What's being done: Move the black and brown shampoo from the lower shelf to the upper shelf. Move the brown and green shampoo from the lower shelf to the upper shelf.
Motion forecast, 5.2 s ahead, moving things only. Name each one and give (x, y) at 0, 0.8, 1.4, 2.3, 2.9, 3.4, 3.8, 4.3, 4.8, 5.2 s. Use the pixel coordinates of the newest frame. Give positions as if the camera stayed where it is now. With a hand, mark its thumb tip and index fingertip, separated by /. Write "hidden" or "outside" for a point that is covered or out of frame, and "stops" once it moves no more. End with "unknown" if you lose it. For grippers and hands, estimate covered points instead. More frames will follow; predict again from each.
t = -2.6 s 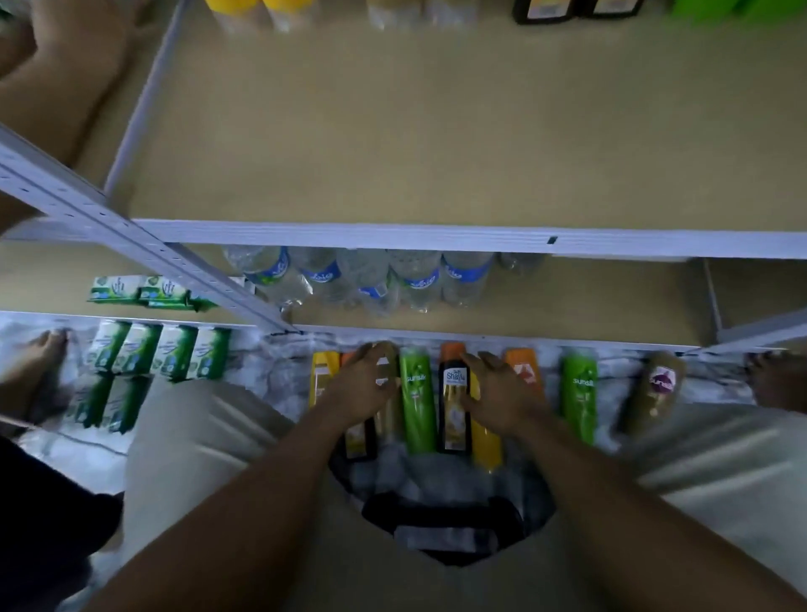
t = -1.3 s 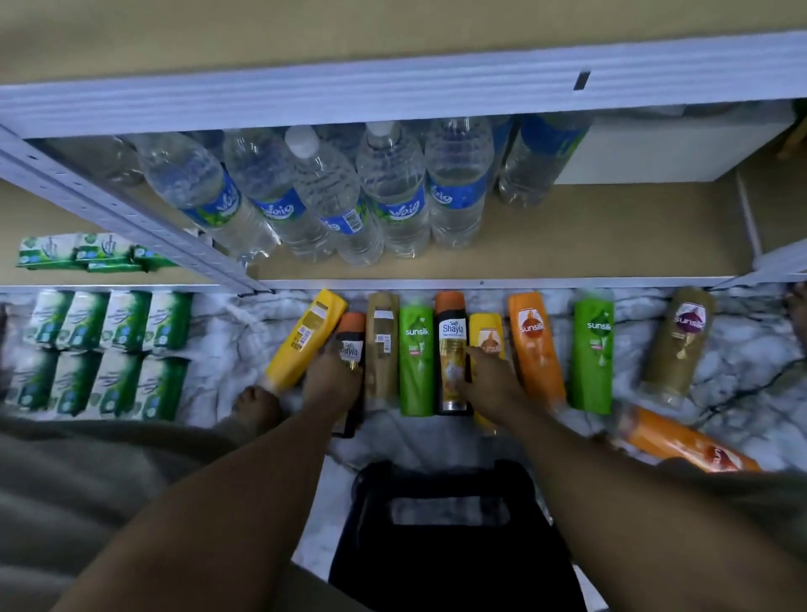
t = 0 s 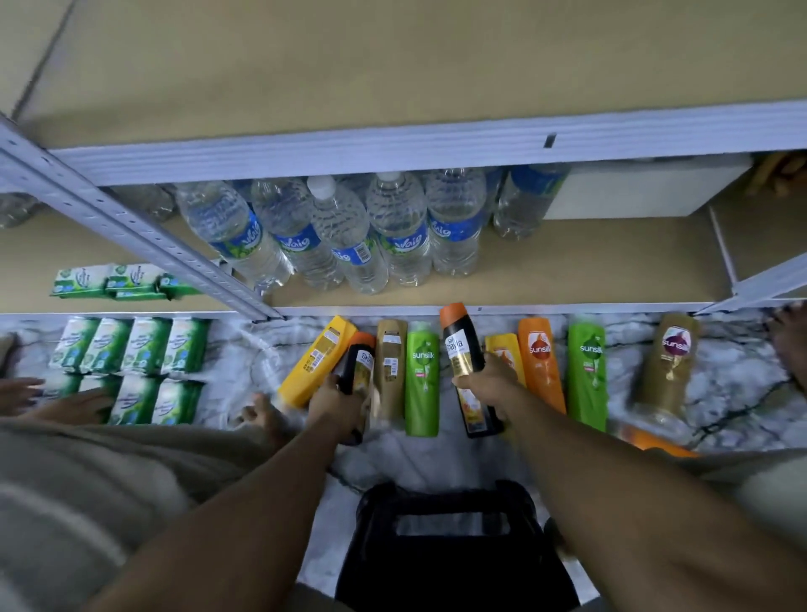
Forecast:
black shampoo bottle with orange cap: (356, 382) (395, 363) (193, 14) outside outside outside stops
black shampoo bottle with orange cap: (469, 370) (514, 333) outside outside outside outside outside stops
left hand: (363, 389)/(345, 383) (397, 343)/(368, 291) outside (303, 39)/outside outside outside outside (324, 181)/(283, 112) (410, 396)/(386, 371) (411, 390)/(401, 379)
right hand: (451, 383)/(469, 367) (489, 345)/(503, 312) (640, 100)/outside outside outside outside outside (434, 231)/(454, 128) (485, 400)/(493, 352) (465, 398)/(470, 383)

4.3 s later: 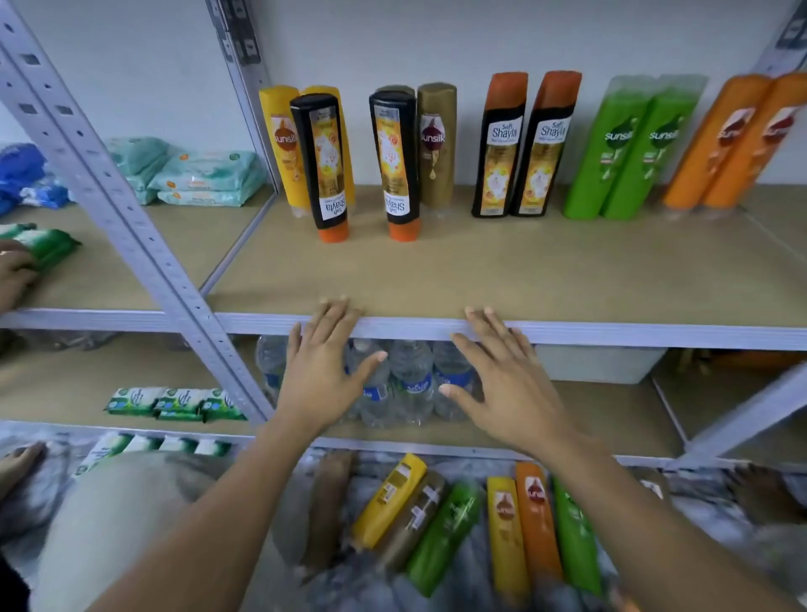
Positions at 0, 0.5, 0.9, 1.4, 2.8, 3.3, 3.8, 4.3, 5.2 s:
golden brown shampoo bottle: (411, 521) (411, 521) (411, 521) (418, 514) (418, 450) (391, 355) (322, 232) (291, 194) (277, 175)
green shampoo bottle: (445, 536) (445, 536) (445, 536) (445, 524) (519, 477) (505, 396) (473, 245) (486, 181) (498, 166)
left hand: (382, 348)/(361, 310) (415, 519)/(394, 500) (413, 526)/(402, 516) (404, 543)/(395, 537) (421, 494)/(411, 457) (404, 413)/(384, 371) (339, 277)/(313, 243) (313, 226)/(294, 201) (306, 216)/(277, 193)
right hand: (443, 380)/(454, 326) (479, 532)/(485, 489) (461, 538)/(466, 525) (438, 529)/(455, 523) (488, 461)/(506, 435) (476, 391)/(490, 371) (450, 253)/(468, 231) (464, 197)/(486, 181) (475, 221)/(506, 194)

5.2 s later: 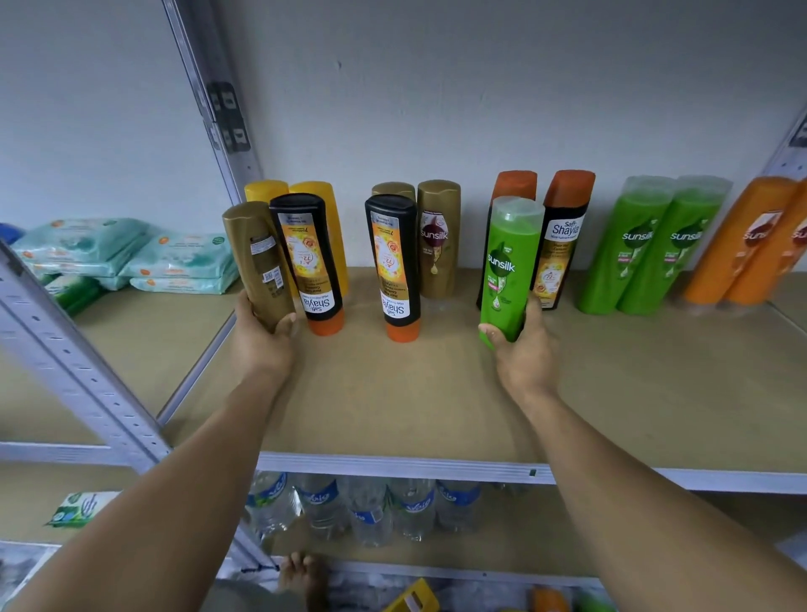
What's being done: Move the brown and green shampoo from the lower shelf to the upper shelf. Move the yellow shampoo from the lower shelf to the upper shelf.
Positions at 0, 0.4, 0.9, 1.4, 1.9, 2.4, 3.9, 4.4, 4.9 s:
yellow shampoo bottle: (412, 598) (412, 598) (412, 598) (412, 598) (412, 598) outside (433, 578) (455, 526) (464, 335)
yellow shampoo bottle: outside outside outside outside outside outside (548, 587) (598, 533) (630, 365)
left hand: (292, 315)/(259, 290) (287, 327)/(260, 306) (348, 405)/(326, 384) (450, 600)/(428, 517) outside outside outside/(425, 577) (469, 585)/(454, 519) (502, 376)/(467, 316)
right hand: (482, 324)/(516, 294) (482, 325)/(513, 298) (504, 416)/(522, 387) outside/(538, 556) outside outside outside/(556, 569) (578, 570)/(607, 504) (597, 388)/(645, 343)

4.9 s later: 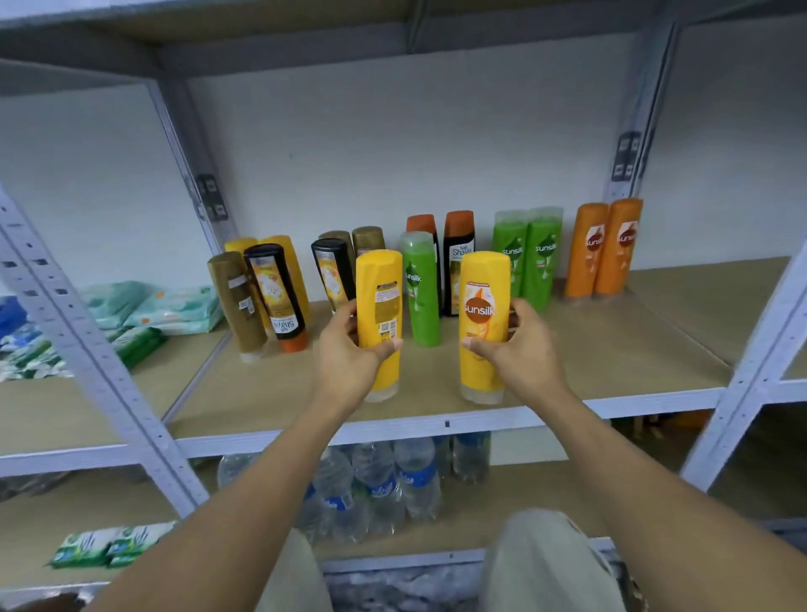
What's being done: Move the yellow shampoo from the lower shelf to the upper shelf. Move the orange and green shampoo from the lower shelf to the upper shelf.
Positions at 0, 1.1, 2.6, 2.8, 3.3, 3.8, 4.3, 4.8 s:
yellow shampoo bottle: (380, 322) (376, 295) stops
yellow shampoo bottle: (483, 326) (470, 279) (467, 288) stops
orange shampoo bottle: outside outside outside outside outside outside outside (516, 604)
green shampoo bottle: outside outside outside outside outside outside outside (580, 611)
left hand: (399, 339)/(374, 304) (398, 335)/(369, 307) (456, 460)/(434, 406) (491, 535)/(484, 475) (515, 598)/(502, 574) outside outside outside/(512, 590)
right hand: (460, 341)/(490, 310) (453, 298)/(482, 272) (547, 512)/(552, 463) (574, 570)/(575, 515) outside outside outside outside

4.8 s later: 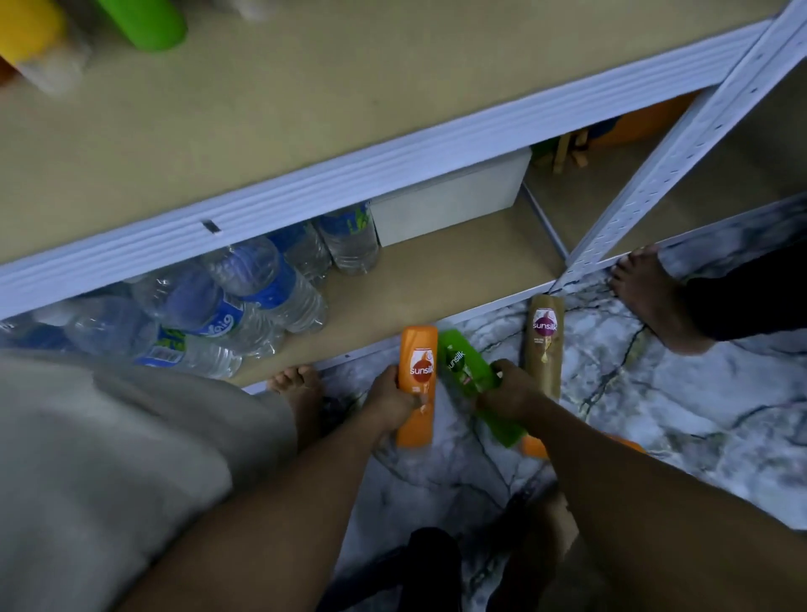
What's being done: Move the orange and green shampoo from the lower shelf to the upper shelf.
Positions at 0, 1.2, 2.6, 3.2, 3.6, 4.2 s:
orange shampoo bottle: (416, 387) (208, 286) outside outside outside outside
green shampoo bottle: (480, 385) (662, 145) outside outside outside outside
left hand: (432, 400)/(413, 374) (318, 307)/(249, 168) (270, 20)/outside outside outside outside

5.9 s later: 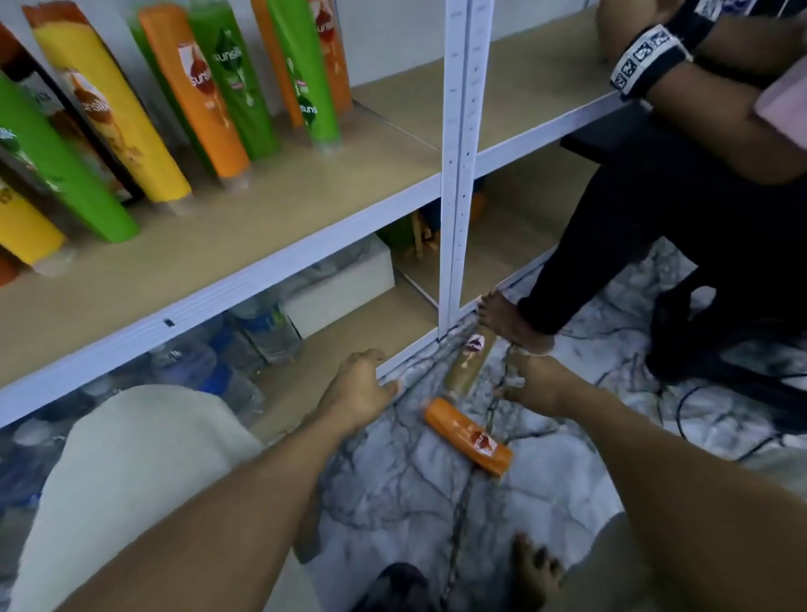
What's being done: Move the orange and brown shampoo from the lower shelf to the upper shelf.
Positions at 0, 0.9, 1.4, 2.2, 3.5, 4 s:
orange shampoo bottle: (465, 435) (465, 428) (444, 418) (364, 399) (119, 220) outside
golden brown shampoo bottle: (469, 362) (471, 359) (465, 361) (443, 306) (269, 124) (278, 131)
left hand: (398, 380)/(381, 355) (459, 427)/(450, 446) (448, 407)/(429, 414) (377, 416)/(367, 370) (158, 284)/(120, 220) (53, 225)/outside
right hand: (498, 391)/(509, 375) (452, 358)/(473, 371) (451, 370)/(472, 367) (428, 335)/(449, 296) (250, 164)/(281, 102) (254, 165)/(283, 117)

